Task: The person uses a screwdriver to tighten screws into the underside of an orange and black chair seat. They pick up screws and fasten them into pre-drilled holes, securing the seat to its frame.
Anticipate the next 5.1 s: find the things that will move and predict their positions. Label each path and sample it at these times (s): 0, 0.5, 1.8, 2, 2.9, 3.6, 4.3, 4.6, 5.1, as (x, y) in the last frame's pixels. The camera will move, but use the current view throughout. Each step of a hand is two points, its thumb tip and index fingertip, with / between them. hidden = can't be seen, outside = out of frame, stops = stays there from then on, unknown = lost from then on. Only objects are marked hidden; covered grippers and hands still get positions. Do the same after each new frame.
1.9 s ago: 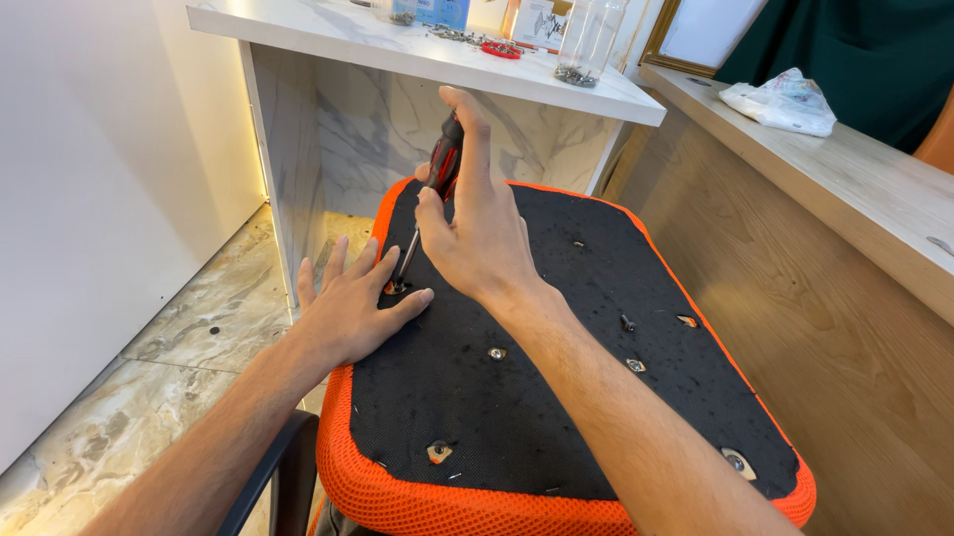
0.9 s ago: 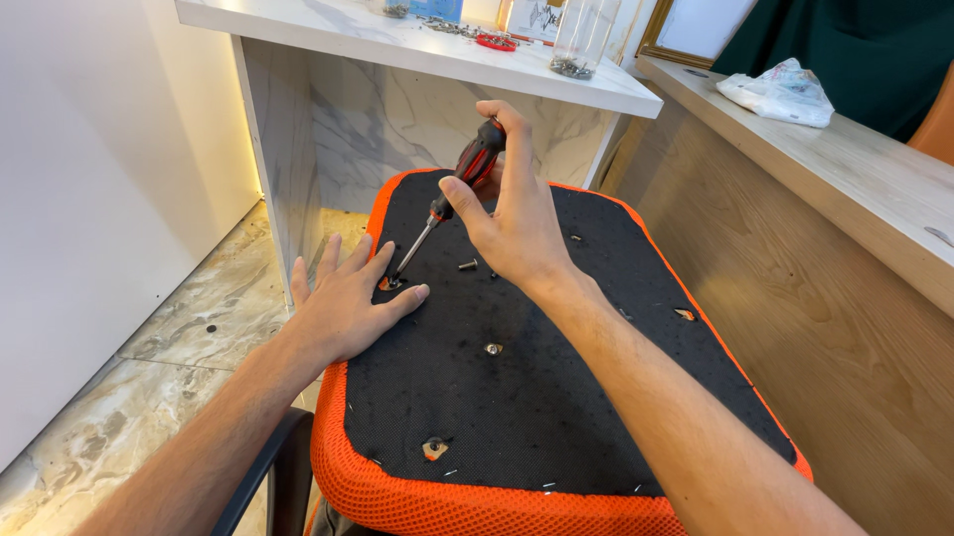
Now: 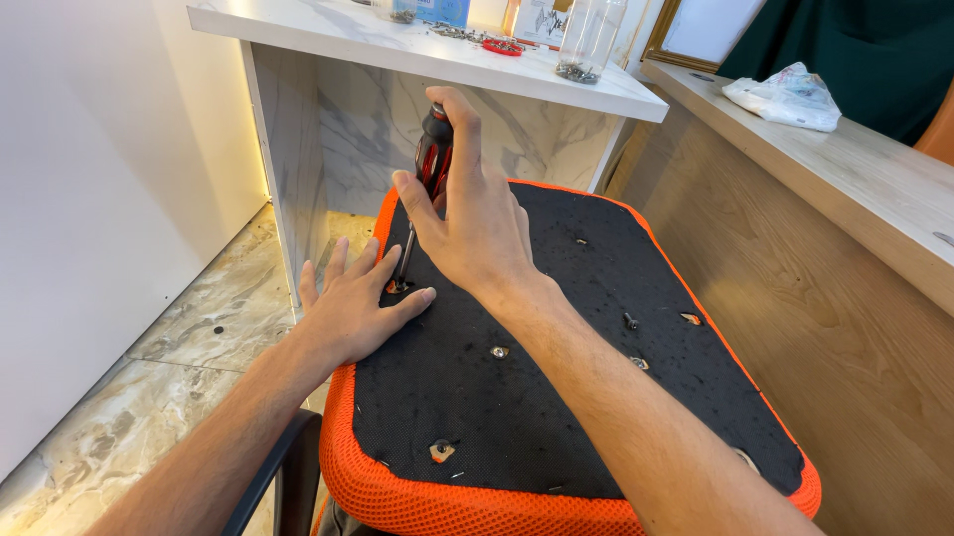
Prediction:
right hand: (403, 184)/(446, 99) (424, 182)/(441, 79) (412, 180)/(448, 89) (420, 180)/(448, 87) (409, 182)/(428, 83) (418, 177)/(437, 82) (407, 173)/(438, 90) (415, 179)/(447, 103) (419, 159)/(450, 82)

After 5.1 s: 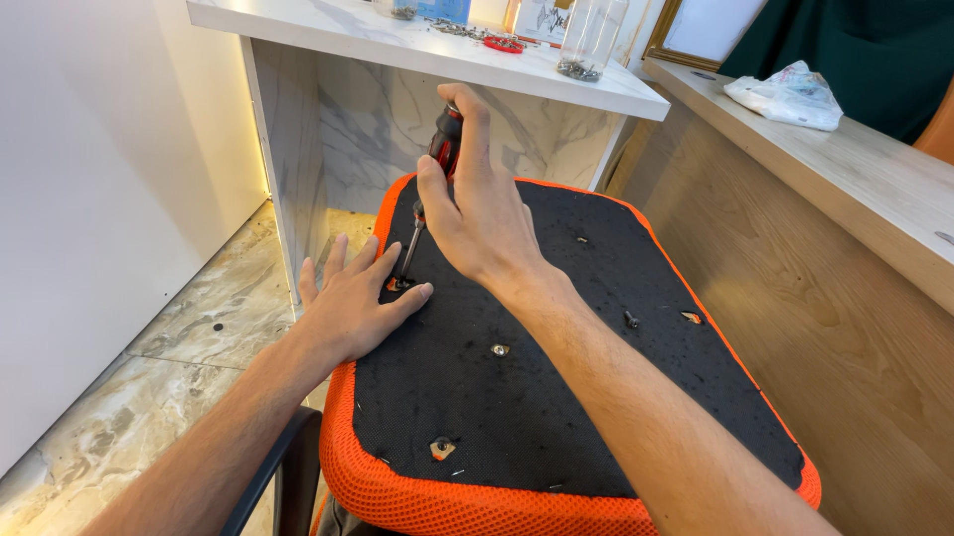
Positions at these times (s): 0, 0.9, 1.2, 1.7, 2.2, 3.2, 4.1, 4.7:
right hand: (419, 158)/(450, 81) (418, 177)/(445, 96) (418, 173)/(447, 85) (388, 180)/(416, 93) (405, 181)/(447, 105) (413, 182)/(435, 88) (419, 173)/(432, 90) (413, 177)/(440, 94)

